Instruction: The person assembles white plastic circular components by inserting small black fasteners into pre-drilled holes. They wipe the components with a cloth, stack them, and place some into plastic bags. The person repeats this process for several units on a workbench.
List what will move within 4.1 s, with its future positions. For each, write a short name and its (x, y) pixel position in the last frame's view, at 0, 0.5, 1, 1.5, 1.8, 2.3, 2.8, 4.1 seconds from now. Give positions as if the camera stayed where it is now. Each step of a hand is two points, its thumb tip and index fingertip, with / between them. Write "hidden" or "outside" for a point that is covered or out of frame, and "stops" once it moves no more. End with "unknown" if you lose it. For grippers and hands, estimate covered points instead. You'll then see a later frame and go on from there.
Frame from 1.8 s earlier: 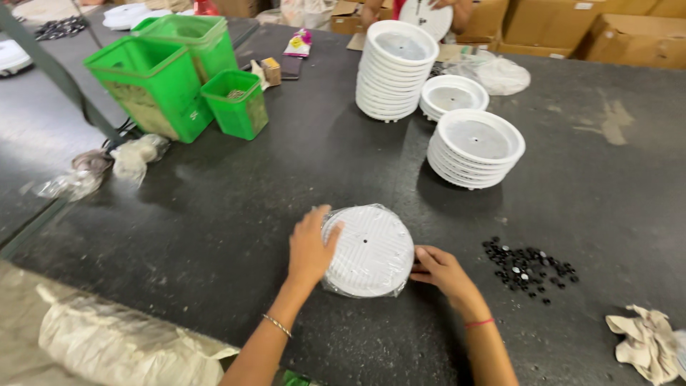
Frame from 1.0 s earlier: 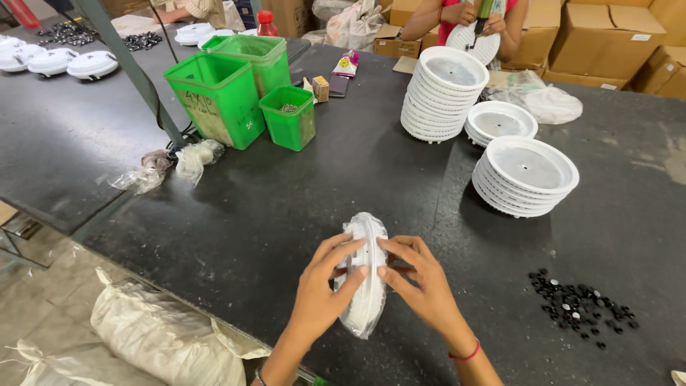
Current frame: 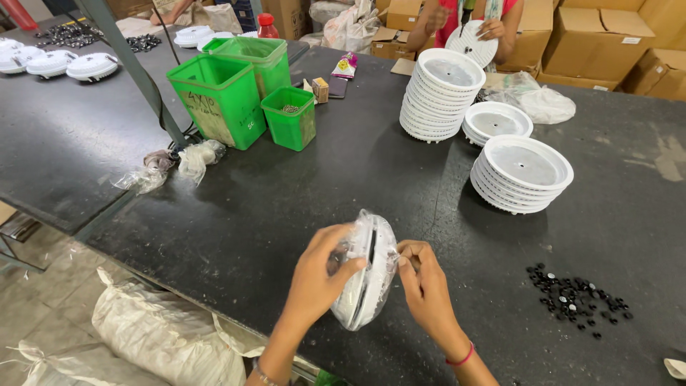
white ribbed plastic disc: (355, 269) (394, 279) (407, 283) (412, 292) (410, 293) (465, 274) (458, 282) (448, 282)
clear plastic bag: (366, 268) (402, 273) (430, 277) (438, 300) (428, 293) (384, 264) (390, 255) (392, 260)
left hand: (355, 255)/(346, 235) (428, 228)/(420, 225) (461, 230)/(451, 228) (421, 221)/(414, 216) (386, 237)/(382, 242) (363, 216)/(358, 210) (384, 236)/(382, 232) (392, 234)/(404, 226)
right hand: (404, 262)/(404, 260) (448, 256)/(440, 243) (474, 296)/(454, 296) (463, 297)/(458, 294) (466, 301)/(459, 299) (516, 303)/(506, 305) (497, 327)/(488, 330) (536, 308)/(542, 301)

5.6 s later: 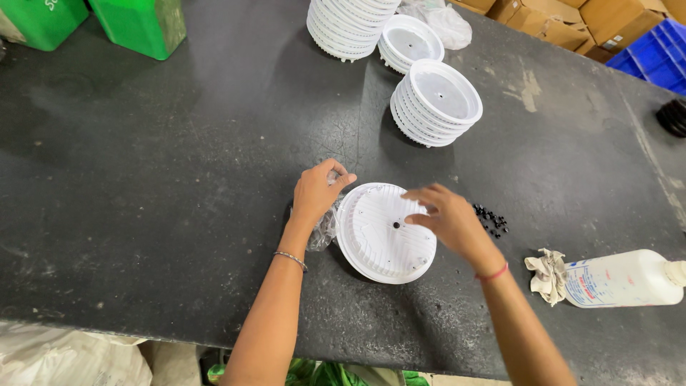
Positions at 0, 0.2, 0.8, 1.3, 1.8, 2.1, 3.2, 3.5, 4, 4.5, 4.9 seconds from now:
white ribbed plastic disc: (388, 232) (388, 232) (388, 232) (388, 232) (420, 253) (453, 260) (397, 157) (397, 156) (441, 91) (453, 78) (451, 85)
small black fastener: (397, 225) (396, 225) (393, 223) (391, 222) (427, 246) (457, 253) hidden hidden hidden hidden hidden
left hand: (355, 177)/(343, 179) (353, 176)/(341, 177) (355, 178)/(344, 176) (356, 191)/(344, 191) (351, 187)/(349, 179) (348, 190)/(346, 182) (346, 166)/(347, 167) (343, 167)/(346, 169) (349, 173)/(353, 162) stops
right hand: (406, 222)/(403, 197) (400, 227)/(391, 179) (402, 229)/(384, 180) (405, 216)/(417, 174) (466, 273)/(451, 266) (493, 285)/(487, 275) (411, 211)/(400, 199) (411, 212)/(401, 199) (443, 151)/(435, 133) (449, 105)/(449, 100) (445, 115)/(441, 100)

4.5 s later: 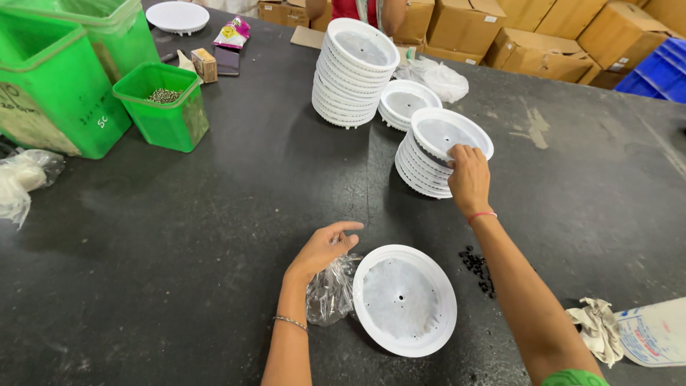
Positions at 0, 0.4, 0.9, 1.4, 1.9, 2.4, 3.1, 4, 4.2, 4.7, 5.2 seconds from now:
white ribbed plastic disc: (403, 299) (403, 299) (403, 299) (404, 301) (429, 269) (388, 274) (380, 280) (383, 280) stops
small black fastener: hidden hidden hidden hidden hidden hidden hidden (464, 271) (412, 268) (391, 273) (394, 274)
left hand: (358, 240)/(362, 228) (357, 240)/(360, 229) (359, 248)/(361, 234) (362, 250)/(363, 236) (363, 252)/(362, 236) (364, 244)/(360, 245) (364, 248)/(352, 245) (365, 249)/(352, 246) (366, 249)/(353, 246) stops
right hand: (453, 161)/(451, 157) (450, 171)/(444, 157) (450, 284)/(445, 268) (422, 377)/(423, 350) (461, 317)/(460, 302) (438, 301)/(427, 293) (469, 263)/(469, 261) (462, 271)/(464, 264) (420, 276)/(419, 265) (397, 279)/(394, 269) (407, 269)/(406, 244)

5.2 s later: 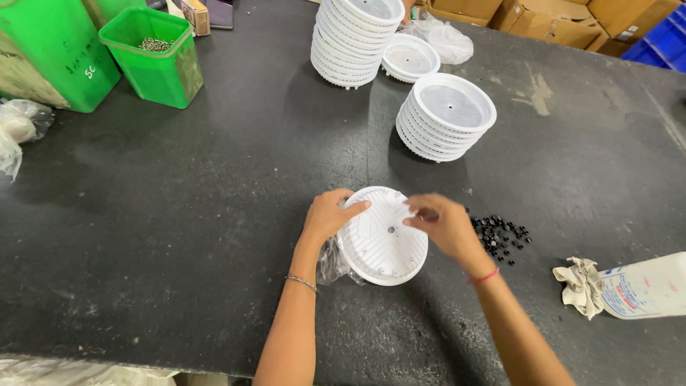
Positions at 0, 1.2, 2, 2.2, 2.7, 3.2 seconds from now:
white ribbed plastic disc: (383, 235) (385, 238) (469, 84) (464, 89) (460, 94) (477, 108)
clear plastic bag: (336, 263) (336, 263) (336, 263) (336, 263) (325, 206) (342, 203)
left hand: (367, 206)/(357, 202) (375, 207)/(369, 194) (333, 178)/(313, 158) (328, 173)/(310, 155) (335, 179)/(303, 149) (327, 199)/(331, 189)
right hand: (404, 226)/(404, 202) (406, 230)/(398, 181) (464, 111)/(459, 101) (462, 118)/(456, 108) (455, 126)/(448, 107) (426, 221)/(423, 204)

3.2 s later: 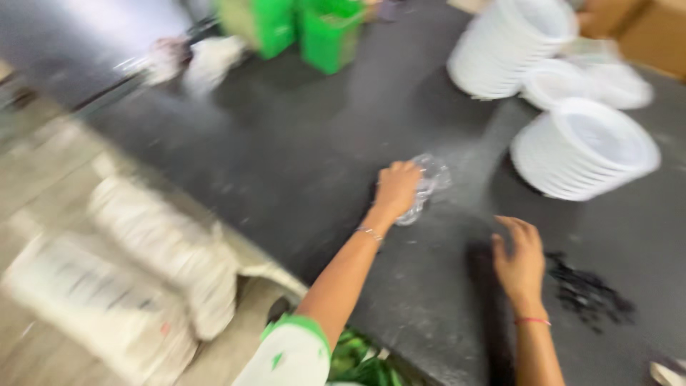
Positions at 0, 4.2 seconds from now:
left hand: (410, 181)/(417, 174) (65, 168)/(49, 151)

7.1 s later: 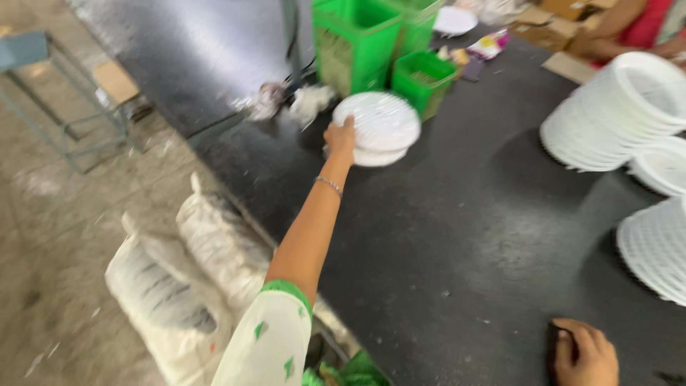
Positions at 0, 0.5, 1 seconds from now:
white woven sack with black print: (169, 309) (156, 296) (164, 286)
left hand: (355, 100)/(334, 110) (137, 253)/(121, 243) (194, 281)/(188, 268)

